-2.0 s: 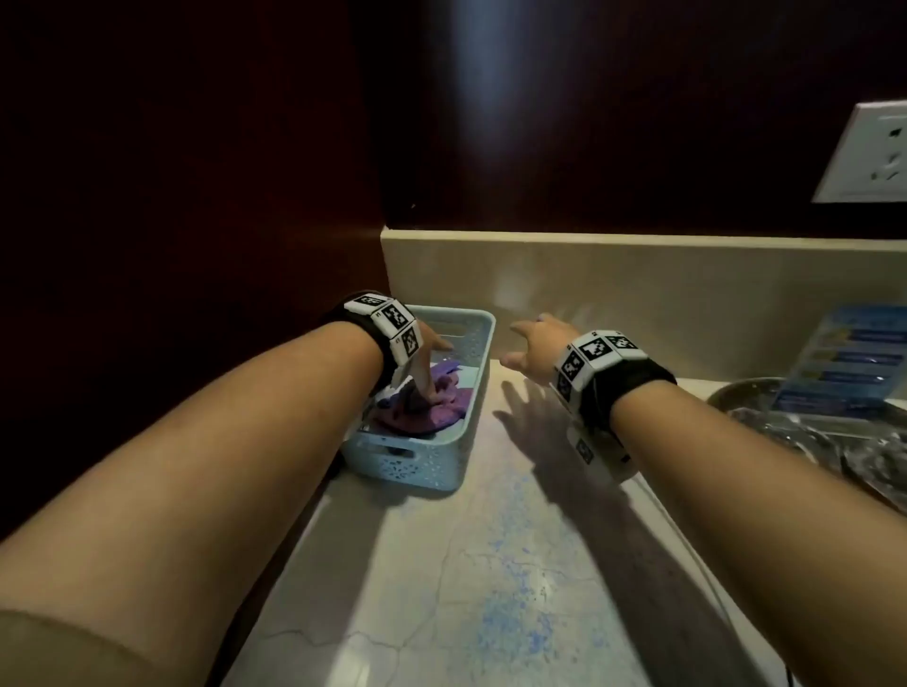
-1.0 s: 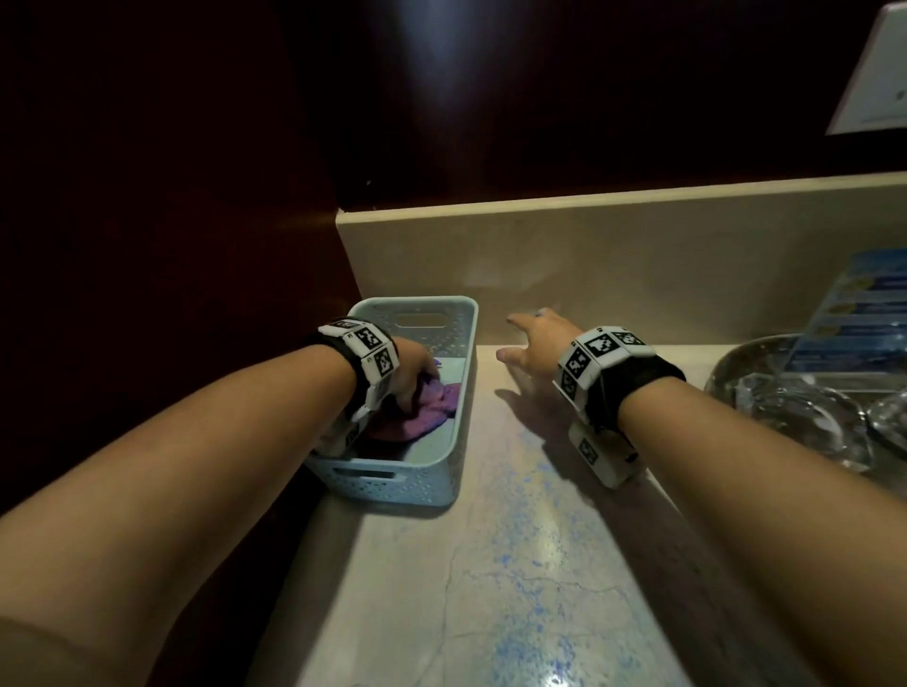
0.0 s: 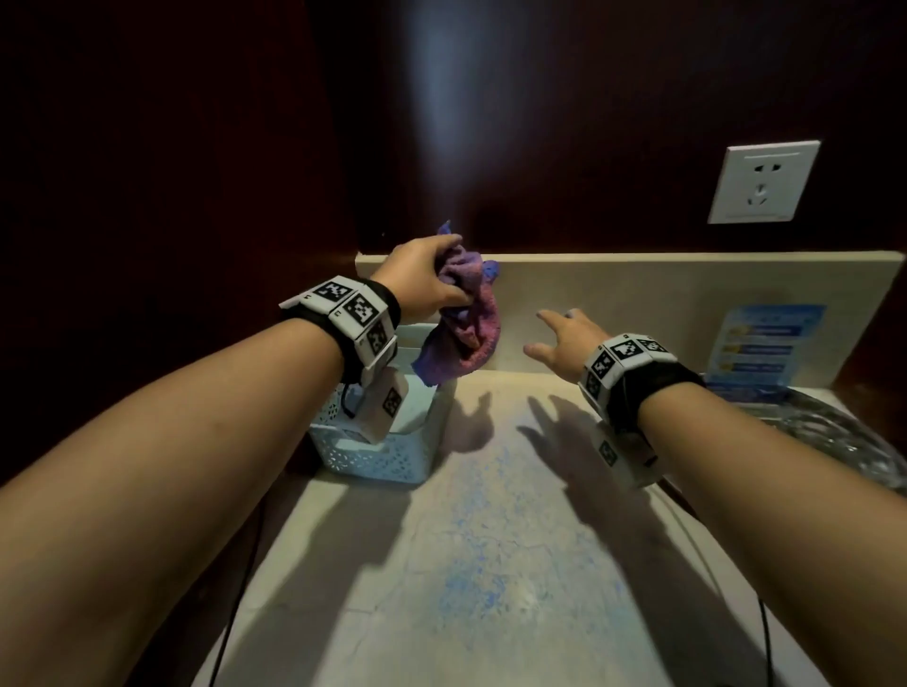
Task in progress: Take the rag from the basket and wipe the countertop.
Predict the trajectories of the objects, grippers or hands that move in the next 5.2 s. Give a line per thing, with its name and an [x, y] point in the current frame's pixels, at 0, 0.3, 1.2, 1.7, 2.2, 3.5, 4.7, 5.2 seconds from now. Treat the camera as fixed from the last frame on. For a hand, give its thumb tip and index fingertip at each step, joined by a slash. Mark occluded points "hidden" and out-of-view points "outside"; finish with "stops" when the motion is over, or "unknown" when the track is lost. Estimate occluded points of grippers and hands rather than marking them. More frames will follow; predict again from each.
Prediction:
purple and pink rag: [462, 314] [503, 340] [512, 406] [517, 419] [515, 428] [511, 397] [515, 407] [533, 416]
left hand: [469, 299]/[454, 236] [512, 325]/[488, 259] [507, 377]/[511, 354] [505, 398]/[502, 376] [500, 408]/[494, 401] [514, 410]/[507, 398] [527, 414]/[516, 412] [538, 424]/[557, 422]
right hand: [525, 345]/[541, 311] [569, 363]/[582, 328] [643, 461]/[664, 425] [600, 456]/[600, 426] [601, 471]/[598, 451] [594, 498]/[602, 462] [593, 504]/[601, 461] [617, 527]/[622, 489]

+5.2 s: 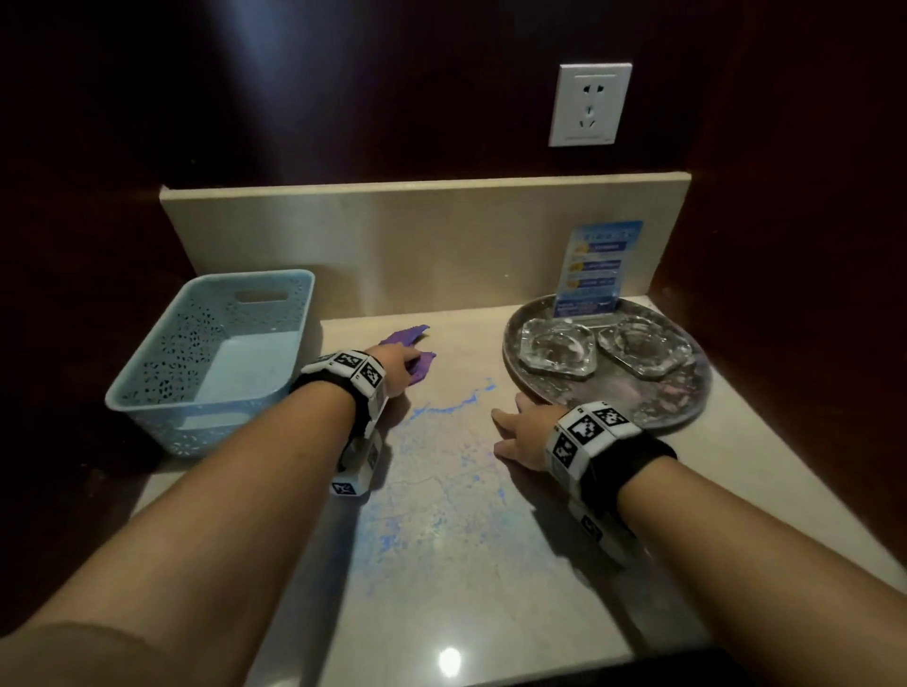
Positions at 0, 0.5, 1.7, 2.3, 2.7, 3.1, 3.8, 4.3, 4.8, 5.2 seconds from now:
purple and pink rag: [408, 356] [499, 384] [389, 391] [471, 479] [315, 489] [303, 489] [441, 552] [298, 528] [452, 544] [334, 524]
left hand: [415, 363]/[433, 358] [493, 394]/[510, 378] [374, 406]/[390, 375] [464, 496]/[472, 470] [309, 484]/[333, 454] [300, 507]/[319, 463] [422, 550]/[446, 500] [283, 538]/[299, 500] [430, 576]/[449, 524] [356, 540]/[335, 507]
right hand: [496, 443]/[497, 409] [520, 455]/[521, 427] [499, 447]/[510, 416] [495, 425]/[503, 409] [488, 426]/[505, 410] [486, 426]/[505, 412] [491, 454]/[505, 412] [496, 465]/[506, 417] stops

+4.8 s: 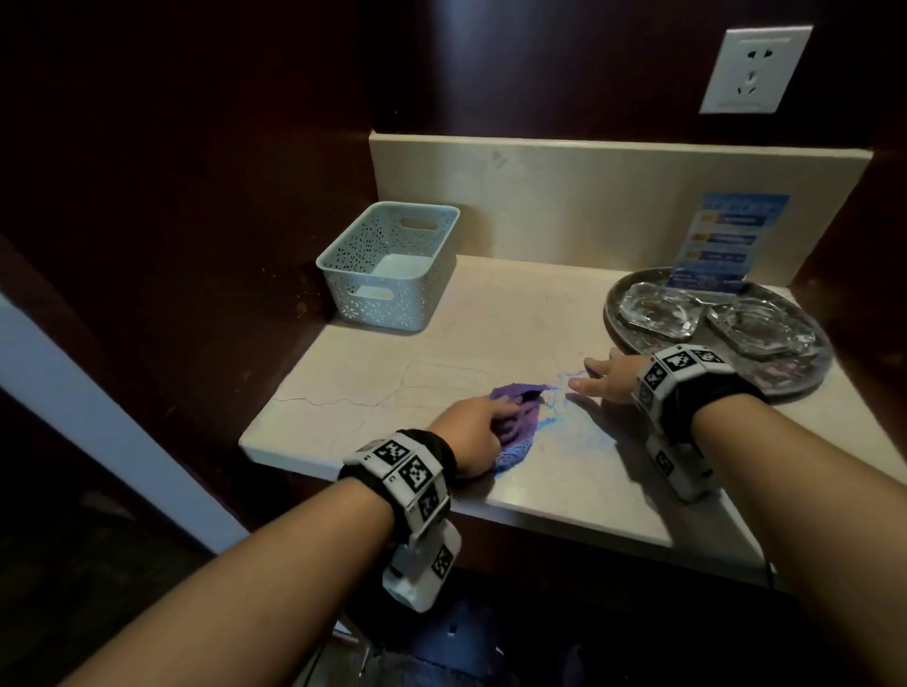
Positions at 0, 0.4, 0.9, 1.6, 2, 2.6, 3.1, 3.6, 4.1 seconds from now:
purple and pink rag: [514, 421] [434, 382] [465, 390] [503, 338] [565, 337] [604, 373] [617, 413] [515, 393] [541, 417]
left hand: [491, 433]/[516, 409] [446, 393]/[437, 375] [458, 415]/[469, 379] [505, 338]/[514, 331] [551, 346]/[569, 338] [578, 384]/[613, 380] [591, 424]/[625, 418] [519, 388]/[538, 377] [529, 446]/[548, 413]
right hand: [571, 381]/[592, 357] [568, 379]/[592, 357] [568, 379]/[593, 355] [575, 383]/[594, 362] [572, 394]/[595, 360] [611, 412]/[644, 389] [623, 425]/[671, 419] stops

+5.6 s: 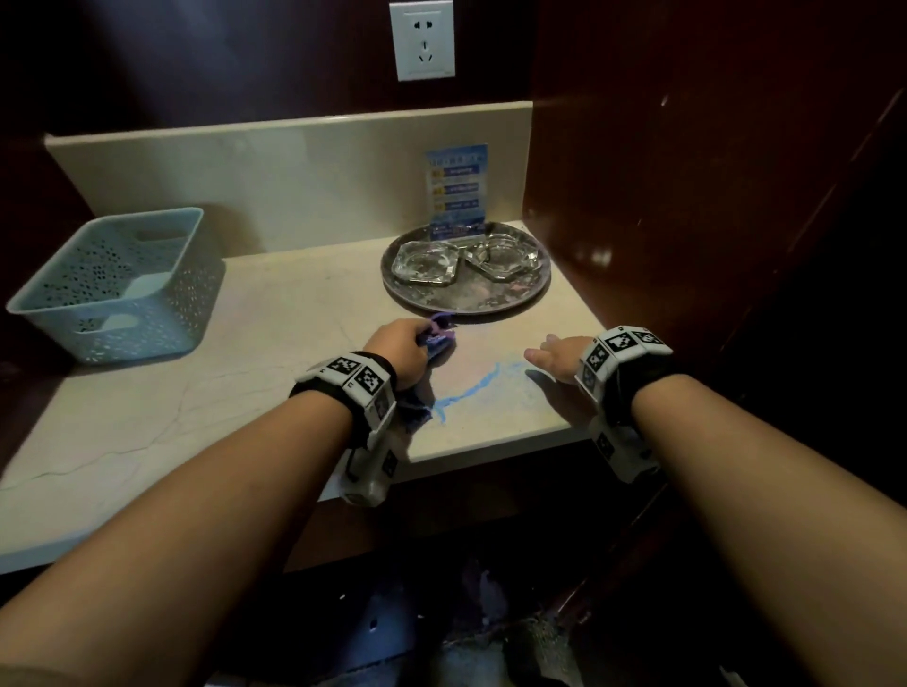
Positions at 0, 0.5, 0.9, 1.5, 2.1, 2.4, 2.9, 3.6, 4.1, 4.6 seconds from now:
purple and pink rag: [435, 341] [496, 356] [511, 358] [564, 396] [449, 372] [507, 400] [451, 370] [565, 376] [581, 425] [496, 376]
left hand: [434, 343]/[441, 336] [494, 374]/[506, 352] [506, 376]/[519, 354] [536, 409]/[561, 391] [441, 400]/[455, 367] [492, 421]/[516, 395] [444, 392]/[461, 366] [553, 396]/[577, 379] [547, 432]/[587, 421] [500, 406]/[508, 369]
right hand: [526, 349]/[552, 343] [556, 352]/[573, 342] [581, 384]/[588, 378] [590, 394]/[585, 385] [579, 399]/[581, 387] [580, 397]/[580, 382] [581, 399]/[584, 385] [582, 383]/[578, 369] [587, 370]/[598, 366] [574, 376]/[584, 372]

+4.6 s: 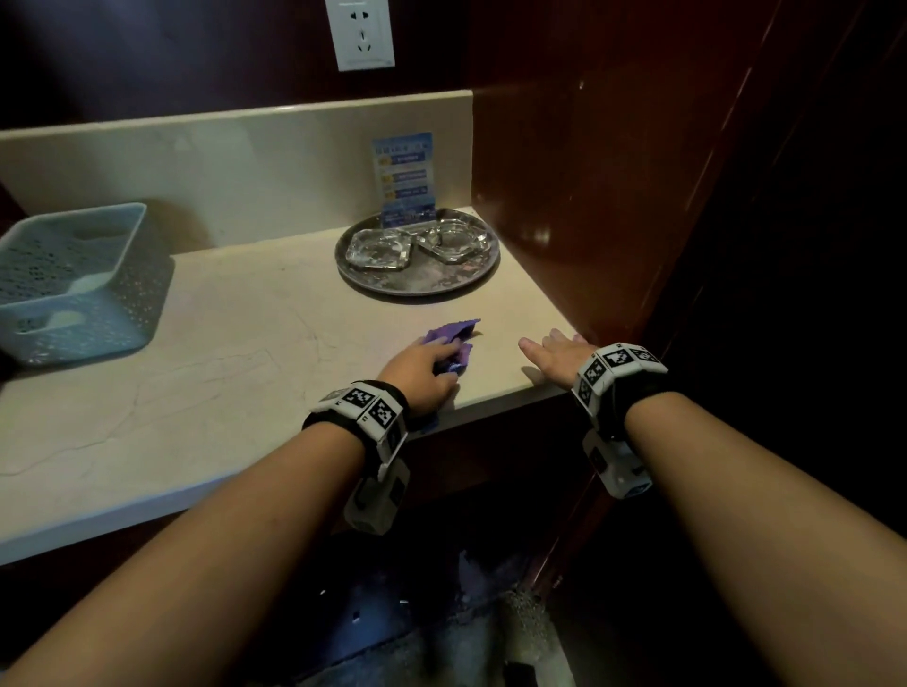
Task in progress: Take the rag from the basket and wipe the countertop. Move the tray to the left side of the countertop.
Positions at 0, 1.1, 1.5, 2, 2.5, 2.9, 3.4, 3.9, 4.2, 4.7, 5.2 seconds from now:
purple and pink rag: [449, 348] [429, 345] [504, 378] [405, 328] [467, 396] [386, 328] [479, 385] [436, 347] [442, 356] [405, 382] [405, 382]
left hand: [454, 375]/[461, 342] [431, 365]/[438, 347] [495, 400]/[512, 383] [400, 333]/[410, 313] [466, 415]/[483, 397] [381, 332]/[387, 317] [485, 409]/[500, 396] [448, 359]/[446, 358] [455, 366]/[450, 349] [355, 270]/[329, 264] [350, 250]/[325, 244]
right hand: [521, 343]/[532, 341] [535, 359]/[529, 341] [535, 355]/[526, 339] [514, 350]/[524, 341] [520, 362]/[518, 343] [519, 365]/[515, 347] [502, 361]/[519, 348] [508, 357]/[539, 337] [501, 354]/[532, 334] [470, 270]/[482, 265] [479, 261]/[504, 251]

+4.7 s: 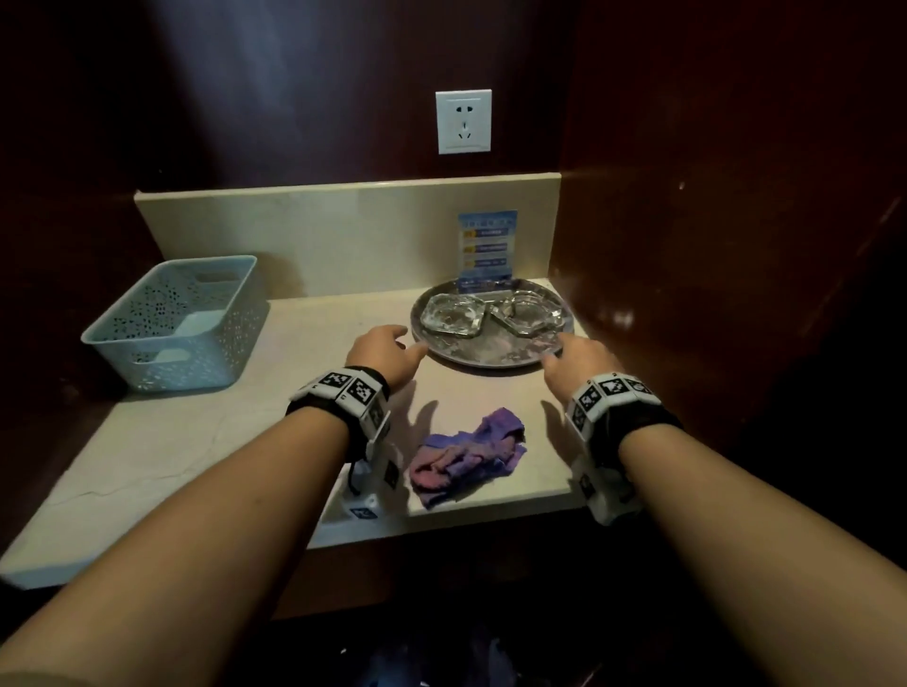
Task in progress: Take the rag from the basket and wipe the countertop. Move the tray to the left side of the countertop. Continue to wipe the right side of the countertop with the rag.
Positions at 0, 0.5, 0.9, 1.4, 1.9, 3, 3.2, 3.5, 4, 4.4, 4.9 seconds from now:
purple and pink rag: [468, 456] [468, 456] [468, 456] [468, 456] [468, 456] [468, 456] [468, 456] [468, 456] [468, 456] [468, 456] [498, 443]
round metal tray with glass ashtrays and sign: [492, 324] [492, 324] [488, 323] [488, 321] [454, 309] [337, 334] [344, 338] [346, 344] [333, 338] stops
left hand: [430, 341]/[406, 331] [426, 317]/[403, 307] [429, 328]/[427, 335] [433, 324]/[435, 319] [399, 324]/[402, 306] [270, 361]/[271, 348] [270, 360]/[270, 354] [279, 353]/[265, 358] [373, 333]/[354, 309] [463, 412]/[454, 377] [522, 470]/[504, 426]
right hand: [544, 353]/[556, 347] [552, 340]/[579, 332] [556, 338]/[566, 336] [556, 337]/[559, 339] [522, 324]/[523, 313] [410, 337]/[411, 344] [416, 361]/[426, 343] [416, 365]/[425, 351] [450, 314]/[457, 303] [541, 390]/[551, 376] [567, 444]/[578, 440]

